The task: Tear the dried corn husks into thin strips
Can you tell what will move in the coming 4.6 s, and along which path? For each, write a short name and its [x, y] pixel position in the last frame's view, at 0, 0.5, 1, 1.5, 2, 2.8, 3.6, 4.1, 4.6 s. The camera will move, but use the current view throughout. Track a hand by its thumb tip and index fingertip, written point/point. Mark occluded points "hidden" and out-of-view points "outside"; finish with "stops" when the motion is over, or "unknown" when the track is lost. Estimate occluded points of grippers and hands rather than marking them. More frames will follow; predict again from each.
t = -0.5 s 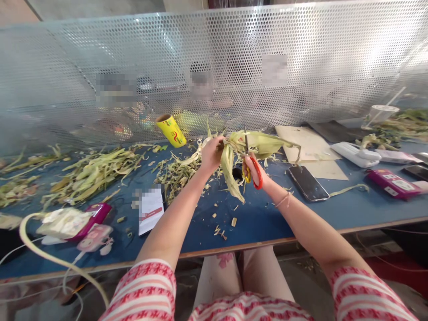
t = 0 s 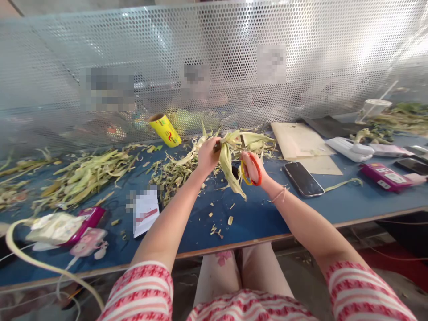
red and yellow scissors: [246, 160] [249, 161] [273, 145] [264, 155] [283, 134] [245, 156] [255, 150] [277, 139] [289, 140]
bunch of corn husks: [235, 147] [233, 151] [195, 109] [204, 133] stops
pale corn husk piece: hidden hidden [257, 159] [253, 157] [264, 134] [237, 149] [241, 145] [255, 140] [276, 134]
left hand: [221, 149]/[224, 143] [224, 151]/[227, 147] [191, 123]/[181, 112] [219, 150]/[223, 150] [222, 163]/[221, 152] [233, 155]/[233, 152] [214, 155]/[218, 154] [193, 154]/[194, 152] [191, 146]/[185, 144]
right hand: [241, 150]/[243, 161] [244, 148]/[245, 160] [263, 146]/[268, 146] [269, 156]/[268, 151] [277, 136]/[282, 129] [243, 158]/[244, 151] [252, 153]/[254, 145] [267, 142]/[274, 137] [277, 140]/[286, 138]

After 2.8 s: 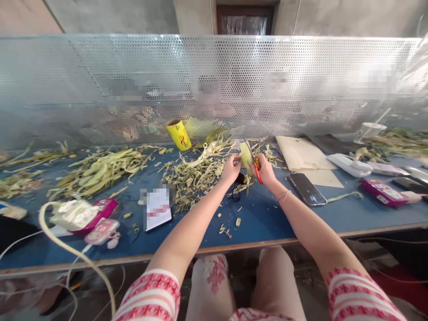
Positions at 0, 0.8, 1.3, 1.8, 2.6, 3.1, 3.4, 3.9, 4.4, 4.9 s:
red and yellow scissors: [253, 162] [263, 158] [283, 150] [294, 151] [246, 169] [238, 172] [239, 174] [247, 167] [240, 174] [240, 174]
pale corn husk piece: [246, 156] [250, 153] [263, 148] [283, 145] [229, 161] [219, 158] [219, 157] [209, 152] [190, 160] [215, 166]
left hand: [242, 161]/[242, 158] [225, 160]/[228, 160] [204, 157]/[205, 156] [203, 150]/[198, 148] [231, 163]/[227, 164] [220, 159]/[218, 161] [222, 158]/[219, 159] [218, 158]/[216, 163] [199, 156]/[199, 154] [224, 161]/[223, 162]
right hand: [251, 164]/[253, 158] [260, 160]/[262, 153] [274, 152]/[281, 148] [283, 151]/[291, 150] [232, 172]/[240, 167] [229, 180]/[235, 173] [230, 180]/[236, 173] [237, 168]/[243, 166] [231, 177]/[236, 172] [231, 173]/[236, 172]

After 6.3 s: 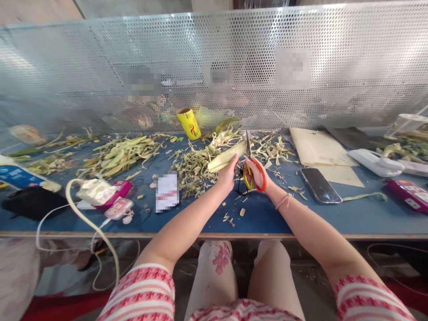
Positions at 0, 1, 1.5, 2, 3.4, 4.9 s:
red and yellow scissors: [251, 164] [249, 166] [250, 168] [250, 169] [261, 162] [259, 156]
pale corn husk piece: [226, 157] [213, 138] [214, 137] [220, 139] [237, 147] [244, 164]
left hand: [240, 152]/[236, 160] [226, 144]/[220, 146] [226, 143]/[222, 146] [232, 147]/[227, 149] [238, 157]/[239, 158] [238, 161]/[240, 153]
right hand: [244, 158]/[247, 166] [240, 165]/[248, 169] [240, 162]/[246, 171] [243, 160]/[244, 171] [250, 158]/[258, 158] [249, 159]/[257, 152]

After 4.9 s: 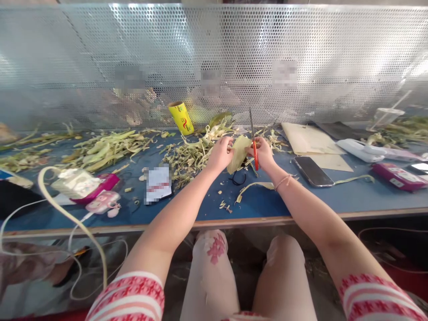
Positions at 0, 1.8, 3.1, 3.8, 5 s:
red and yellow scissors: [254, 144] [247, 149] [259, 160] stops
pale corn husk piece: [239, 153] [231, 156] [226, 161] [226, 161] [221, 157]
right hand: [244, 148]/[251, 141] [235, 155]/[243, 147] [252, 170]/[250, 160] stops

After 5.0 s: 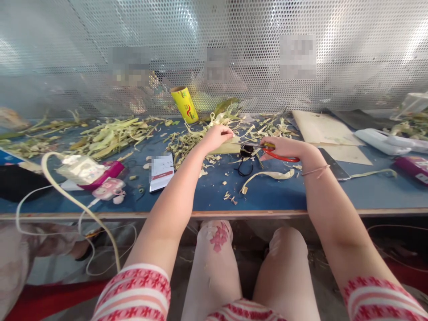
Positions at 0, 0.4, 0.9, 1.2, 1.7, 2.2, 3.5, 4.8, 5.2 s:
red and yellow scissors: [267, 148] [264, 150] [264, 152] [264, 152] [263, 152] [264, 153] [263, 153] [285, 151] [285, 151]
pale corn husk piece: [226, 147] [226, 149] [226, 150] [227, 150] [227, 151] [227, 151] [225, 149] [245, 149] [245, 150]
left hand: [234, 136]/[234, 138] [235, 135]/[235, 137] [237, 137]/[237, 139] [237, 139]/[237, 141] [238, 139]/[237, 141] [237, 140]/[237, 141] [235, 137]/[235, 138] [241, 128]/[238, 133] [254, 140]/[245, 134]
right hand: [260, 159]/[258, 149] [257, 161]/[256, 151] [258, 163]/[255, 152] [259, 164]/[255, 154] [259, 164]/[256, 153] [260, 164]/[257, 153] [259, 164]/[255, 154] [245, 134]/[253, 139] [246, 135]/[255, 138]

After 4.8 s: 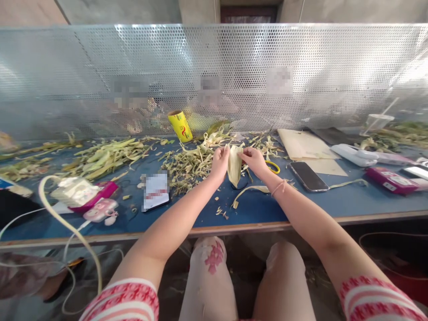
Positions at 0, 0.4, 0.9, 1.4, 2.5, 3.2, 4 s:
left hand: [230, 147]/[228, 151] [242, 157]/[234, 152] [237, 155]/[233, 151] [238, 153]/[233, 153] [236, 154]/[235, 155] [230, 151]/[228, 154] [236, 154]/[232, 155]
right hand: [234, 152]/[242, 157] [235, 153]/[244, 155] [237, 152]/[243, 153] [239, 154]/[241, 155] [236, 154]/[241, 154] [232, 166]/[232, 171] [237, 151]/[240, 151]

